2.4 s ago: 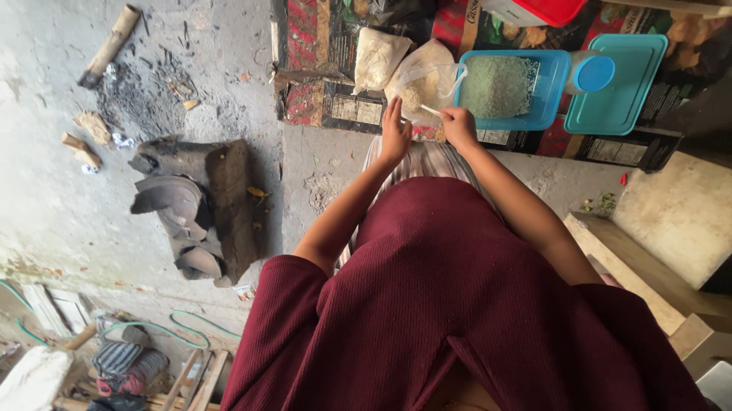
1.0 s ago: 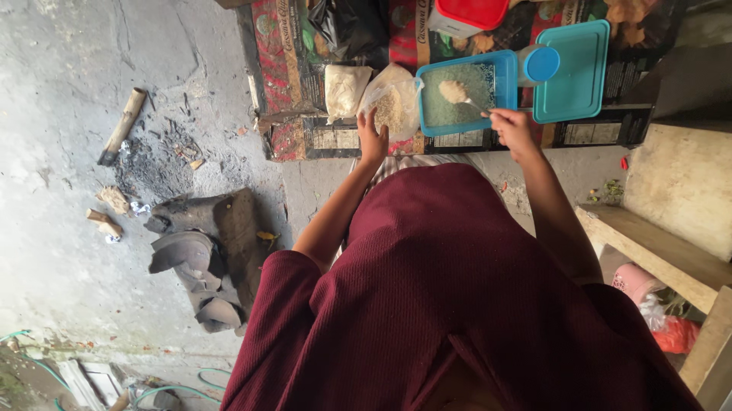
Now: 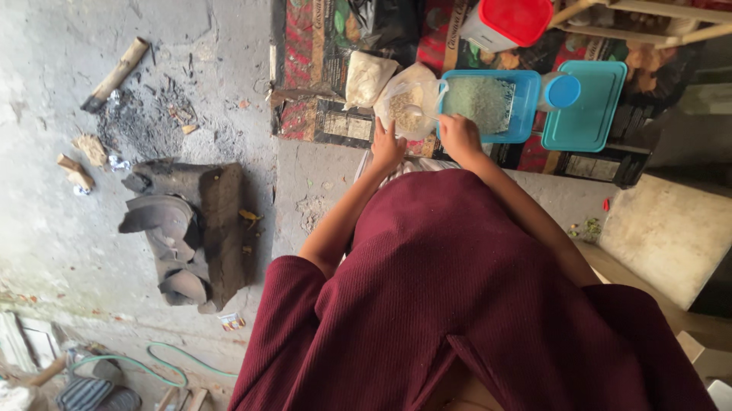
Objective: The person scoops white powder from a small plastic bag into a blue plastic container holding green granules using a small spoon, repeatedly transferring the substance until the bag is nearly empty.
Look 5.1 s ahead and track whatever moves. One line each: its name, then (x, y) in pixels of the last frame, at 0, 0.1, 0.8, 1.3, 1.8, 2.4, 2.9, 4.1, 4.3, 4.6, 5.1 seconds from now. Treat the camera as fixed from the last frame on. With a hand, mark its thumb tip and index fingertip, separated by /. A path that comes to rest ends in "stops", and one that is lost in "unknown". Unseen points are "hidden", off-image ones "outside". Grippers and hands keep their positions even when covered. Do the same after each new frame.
small metal spoon: (426, 114) (430, 104) (420, 119) (410, 130) (422, 127) (435, 114) (495, 112) (429, 109) (435, 106) (424, 107) (425, 116)
left hand: (405, 138)/(393, 116) (405, 141)/(392, 117) (395, 142)/(388, 113) (392, 145)/(388, 117) (390, 140)/(384, 113) (391, 133)/(383, 109) (424, 112)/(428, 101) (442, 84)/(441, 80) (428, 87)/(430, 52) (396, 114)/(367, 80) (388, 122)/(387, 126)
right hand: (440, 121)/(440, 120) (434, 115)/(436, 115) (426, 125)/(425, 125) (420, 133)/(419, 135) (436, 137)/(434, 135) (455, 130)/(449, 127) (511, 130)/(507, 126) (439, 121)/(439, 118) (442, 120)/(444, 117) (428, 126)/(431, 121) (425, 131)/(426, 129)

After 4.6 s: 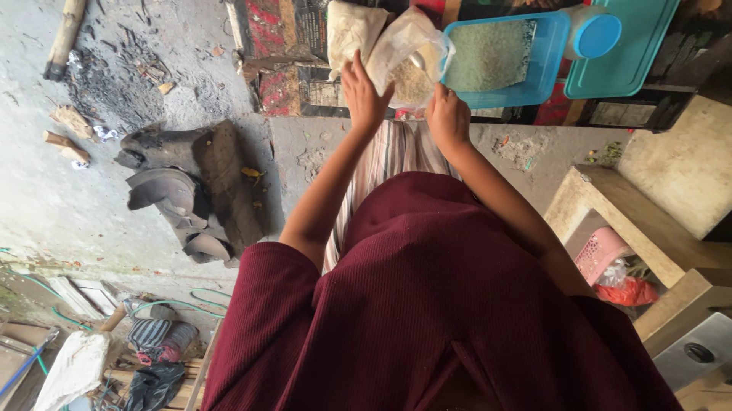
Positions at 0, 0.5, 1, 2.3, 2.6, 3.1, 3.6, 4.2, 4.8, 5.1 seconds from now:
small metal spoon: (427, 72) (430, 82) (414, 91) (485, 74) (481, 64) (489, 49) (483, 68) (508, 69) (418, 74) (410, 61)
open clear plastic bag of powder: (407, 62) (407, 62) (406, 61) (385, 60) stops
left hand: (394, 83)/(354, 48) (385, 88)/(384, 93) (384, 85)/(387, 88) (370, 90)/(348, 84) (377, 87)/(357, 76) (382, 90)/(362, 77) (381, 88)/(362, 75) (376, 85)/(362, 75) (376, 80)/(357, 73) (371, 80)/(370, 82)
right hand: (434, 96)/(436, 89) (430, 101)/(431, 97) (428, 104)/(427, 101) (505, 92)/(499, 87) (495, 85)/(495, 77) (494, 71)/(497, 67) (492, 89)/(495, 81) (512, 90)/(514, 90) (436, 92)/(435, 87) (417, 79)/(419, 74)

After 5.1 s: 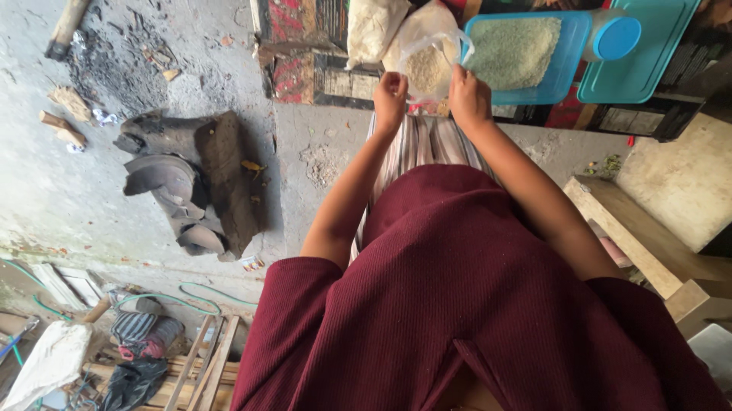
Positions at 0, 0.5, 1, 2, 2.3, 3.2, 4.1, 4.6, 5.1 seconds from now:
small metal spoon: (448, 60) (429, 79) (434, 87) (497, 74) (521, 71) (459, 62) (443, 78) (435, 83) (446, 85)
right hand: (454, 79)/(456, 74) (439, 87)/(440, 85) (450, 101)/(449, 96) (514, 101)/(506, 96) (533, 92)/(528, 88) (471, 79)/(471, 75) (452, 90)/(450, 85) (448, 91)/(448, 90) (464, 101)/(462, 96)

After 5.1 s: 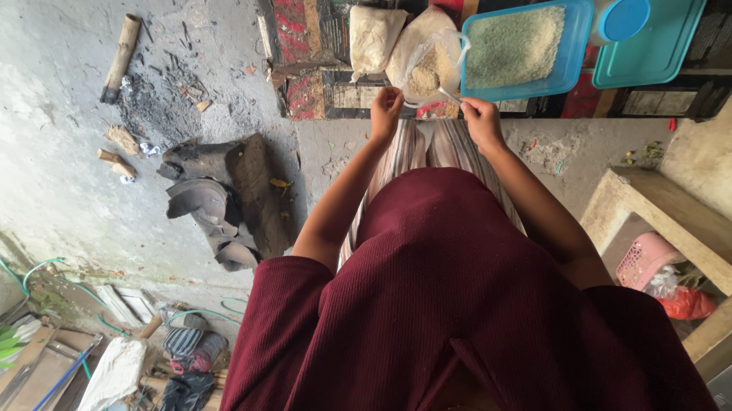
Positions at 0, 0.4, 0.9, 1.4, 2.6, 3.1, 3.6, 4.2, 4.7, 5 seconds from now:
small metal spoon: (443, 91) (470, 86) (538, 64) (543, 51) (430, 82) (445, 84) (480, 81) (536, 76) (517, 60) (466, 71)
left hand: (403, 95)/(401, 93) (404, 91)/(402, 89) (407, 90)/(405, 88) (407, 88)/(404, 86) (409, 76)/(403, 80) (406, 72)/(401, 77) (410, 79)/(399, 79) (421, 80)/(401, 74) (419, 81)/(406, 80) (418, 86)/(405, 84)
right hand: (462, 105)/(459, 101) (496, 103)/(487, 100) (556, 87)/(548, 83) (558, 80)/(560, 67) (444, 87)/(443, 87) (465, 97)/(462, 94) (507, 98)/(496, 97) (552, 89)/(552, 83) (538, 82)/(535, 77) (486, 83)/(488, 82)

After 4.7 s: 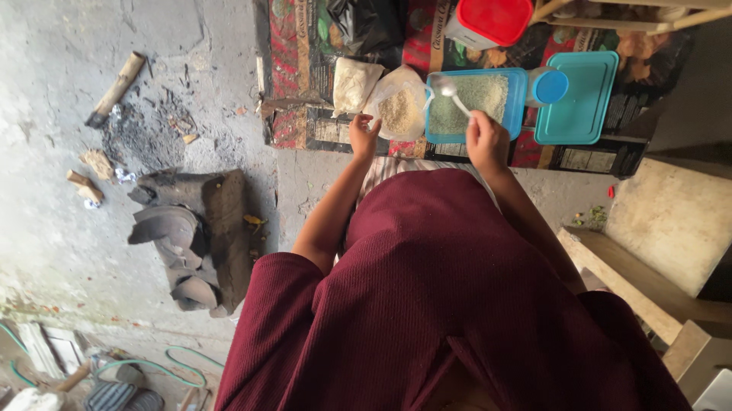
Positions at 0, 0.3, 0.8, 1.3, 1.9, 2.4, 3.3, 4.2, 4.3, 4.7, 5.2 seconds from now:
small metal spoon: (456, 99) (419, 109) (417, 95) (393, 124) (403, 124) (437, 115) (468, 96) (406, 106) (403, 110) (386, 125) (384, 126)
open clear plastic bag of powder: (397, 104) (398, 101) (394, 99) (387, 98) (388, 101) (388, 103) (387, 103) (381, 102) (382, 102) (381, 100) (377, 97)
left hand: (382, 116)/(370, 115) (381, 121)/(370, 119) (379, 124)/(368, 120) (376, 126)/(363, 119) (373, 123)/(361, 116) (377, 118)/(364, 113) (377, 122)/(364, 114) (367, 129)/(363, 127) (367, 130)/(363, 128) (365, 130)/(362, 128) (358, 126)/(356, 123)
right hand: (473, 118)/(472, 115) (435, 120)/(436, 119) (422, 106)/(425, 107) (402, 129)/(400, 129) (421, 138)/(415, 138) (457, 135)/(447, 131) (475, 123)/(476, 116) (408, 116)/(410, 113) (406, 123)/(407, 120) (390, 136)/(392, 130) (396, 138)/(394, 140)

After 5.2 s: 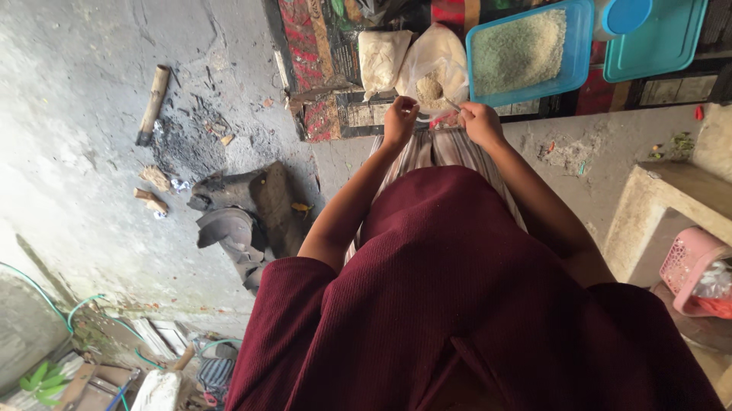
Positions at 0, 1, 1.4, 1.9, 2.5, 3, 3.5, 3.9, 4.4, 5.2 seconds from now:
small metal spoon: (446, 100) (530, 68) (553, 55) (524, 45) (477, 78) (470, 83) (470, 103) (472, 103) (508, 91) (598, 50)
open clear plastic bag of powder: (433, 70) (440, 76) (446, 75) (450, 72) (459, 76) (456, 78) (459, 76) (456, 79) (454, 81) (466, 78)
left hand: (417, 106)/(414, 103) (426, 104)/(417, 98) (444, 107)/(428, 110) (457, 106)/(443, 111) (454, 104)/(431, 103) (446, 105)/(444, 108) (441, 108)/(440, 110) (440, 109)/(439, 111) (448, 118)/(439, 115) (458, 110)/(450, 113)
right hand: (462, 111)/(459, 113) (551, 86)/(540, 88) (582, 66)/(575, 60) (561, 55)/(551, 46) (487, 90)/(485, 83) (483, 88)/(480, 86) (484, 103)/(477, 100) (493, 105)/(484, 104) (538, 100)/(525, 100) (632, 69)/(619, 53)

